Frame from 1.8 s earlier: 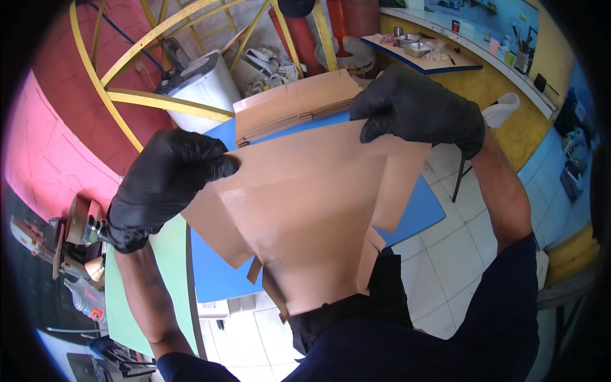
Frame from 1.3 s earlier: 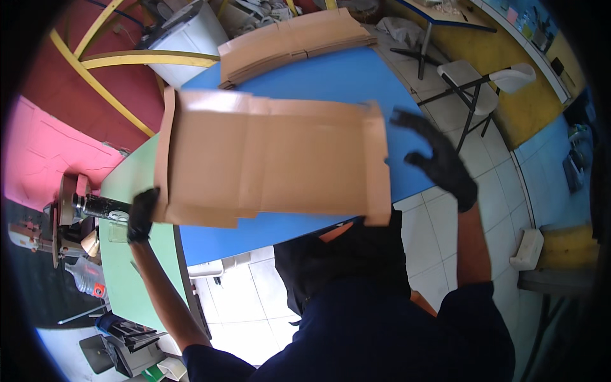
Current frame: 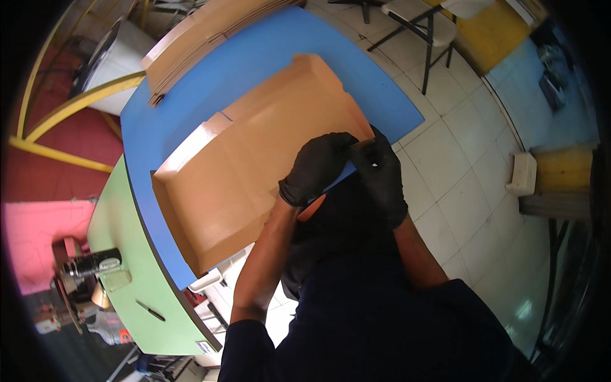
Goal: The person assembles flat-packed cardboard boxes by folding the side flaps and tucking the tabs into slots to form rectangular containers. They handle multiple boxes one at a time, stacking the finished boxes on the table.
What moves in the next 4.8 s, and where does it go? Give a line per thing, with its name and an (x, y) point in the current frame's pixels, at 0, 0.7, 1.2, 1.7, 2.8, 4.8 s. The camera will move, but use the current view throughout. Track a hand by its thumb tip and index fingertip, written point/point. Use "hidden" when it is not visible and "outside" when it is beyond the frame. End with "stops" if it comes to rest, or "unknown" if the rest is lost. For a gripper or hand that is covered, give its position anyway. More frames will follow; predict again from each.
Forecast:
brown cardboard box: (260, 160) (266, 146) (267, 144) (267, 144) (261, 151) (266, 134)
left hand: (349, 148)/(353, 138) (358, 131)/(355, 131) (360, 128)/(353, 128) (360, 128)/(359, 130) (357, 133)/(355, 130) (298, 214)/(292, 216)
right hand: (353, 154)/(362, 126) (360, 154)/(373, 141) (364, 151)/(375, 140) (362, 149)/(372, 134) (394, 140)/(395, 128) (318, 220)/(314, 198)

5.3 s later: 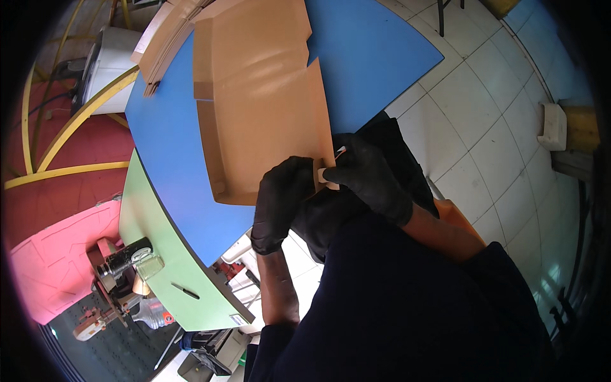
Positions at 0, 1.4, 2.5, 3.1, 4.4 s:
brown cardboard box: (262, 94) (236, 138) (244, 130) (271, 116) (239, 131)
left hand: (308, 176)/(309, 172) (249, 224)/(226, 201) (355, 104)/(358, 101) (357, 88)/(358, 83) (369, 121)/(371, 105)
right hand: (325, 173)/(323, 149) (384, 110)/(358, 86) (353, 120)/(373, 81) (362, 109)/(373, 90) (405, 86)/(398, 67)

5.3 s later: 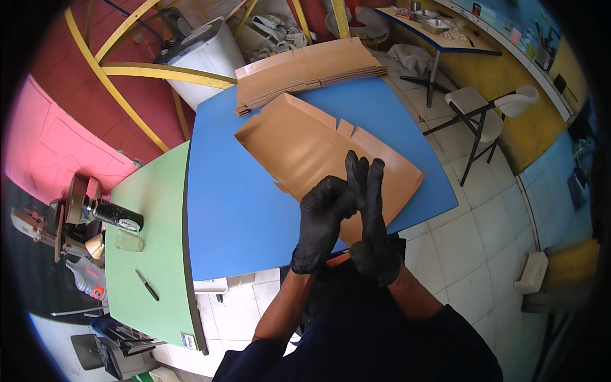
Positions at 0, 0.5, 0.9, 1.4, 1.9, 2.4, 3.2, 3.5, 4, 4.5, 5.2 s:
left hand: (354, 195)/(355, 194) (331, 198)/(330, 193) (323, 172)/(326, 176) (326, 181)/(326, 184) (335, 180)/(337, 185) (329, 184)/(327, 174) (339, 194)/(350, 170) (291, 157)/(294, 155) (341, 168)/(344, 172) (352, 186)/(346, 174) (308, 141)/(305, 139)
right hand: (352, 256)/(377, 162) (318, 229)/(331, 154) (317, 203)/(319, 149) (331, 189)/(318, 147) (331, 173)/(320, 141) (332, 172)/(324, 144) (323, 176)/(315, 153) (322, 175)/(308, 138) (374, 170)/(363, 115) (421, 138)/(353, 100) (346, 187)/(311, 148)

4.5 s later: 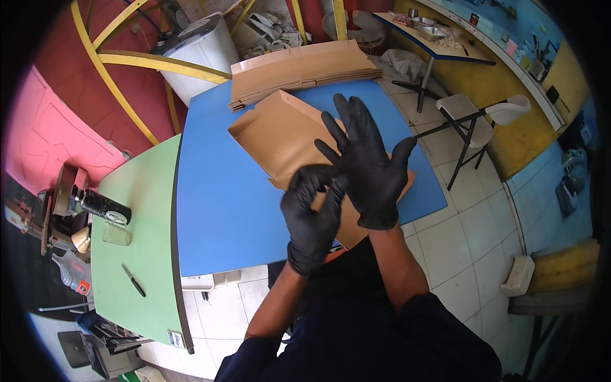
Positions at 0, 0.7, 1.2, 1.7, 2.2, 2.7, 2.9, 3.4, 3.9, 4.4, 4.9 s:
left hand: (347, 181)/(342, 170) (307, 135)/(304, 134) (327, 145)/(331, 147) (330, 160)/(327, 167) (312, 175)/(314, 172) (317, 178)/(324, 179) (312, 171)/(317, 172) (321, 163)/(323, 171) (309, 145)/(304, 150) (323, 162)/(319, 156) (348, 186)/(354, 161)
right hand: (417, 137)/(351, 99) (344, 181)/(309, 142) (359, 174)/(316, 126) (326, 179)/(339, 116) (292, 198)/(318, 132) (313, 168)/(316, 122) (334, 150)/(323, 113) (329, 155)/(317, 123) (317, 157)/(303, 138) (315, 168)/(307, 146) (319, 165)/(327, 150)

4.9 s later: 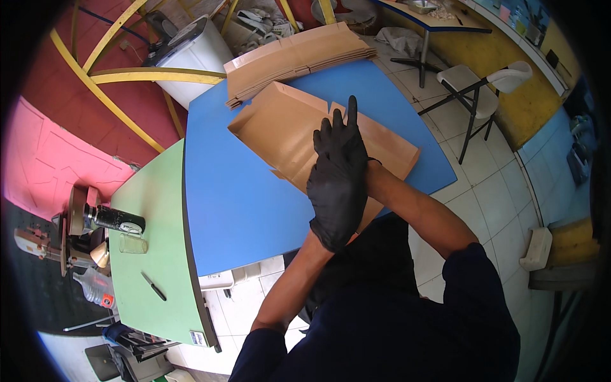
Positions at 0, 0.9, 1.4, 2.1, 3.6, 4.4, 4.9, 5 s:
left hand: (349, 169)/(353, 142) (364, 164)/(359, 152) (387, 228)/(395, 202) (208, 180)/(259, 107) (194, 194)/(233, 120) (256, 156)/(255, 122) (250, 156)/(267, 119) (255, 154)/(274, 119)
right hand: (321, 150)/(327, 135) (364, 67)/(341, 58) (391, 69)/(343, 53) (270, 151)/(271, 144) (298, 145)/(303, 156) (267, 179)/(264, 173) (273, 179)/(270, 170) (273, 179)/(269, 169)

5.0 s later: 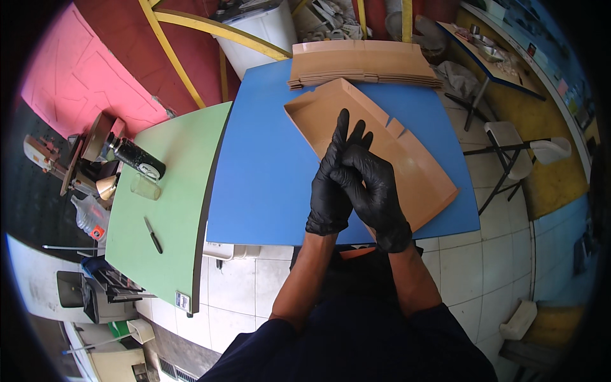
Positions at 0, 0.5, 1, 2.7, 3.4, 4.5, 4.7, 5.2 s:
brown cardboard box: (375, 150) (375, 150) (375, 150) (375, 150) (375, 150) (309, 171) (301, 174) (313, 178)
left hand: (323, 141)/(346, 115) (329, 130)/(303, 111) (340, 147)/(320, 119) (196, 151)/(215, 96) (344, 228)/(348, 218) (315, 249)/(313, 255) (318, 244)/(313, 248) (307, 246)/(303, 248)
right hand: (333, 172)/(331, 161) (327, 196)/(329, 172) (316, 202)/(313, 183) (286, 236)/(285, 214) (466, 200)/(472, 187) (347, 241)/(345, 239) (330, 247)/(331, 236) (323, 251)/(324, 237)

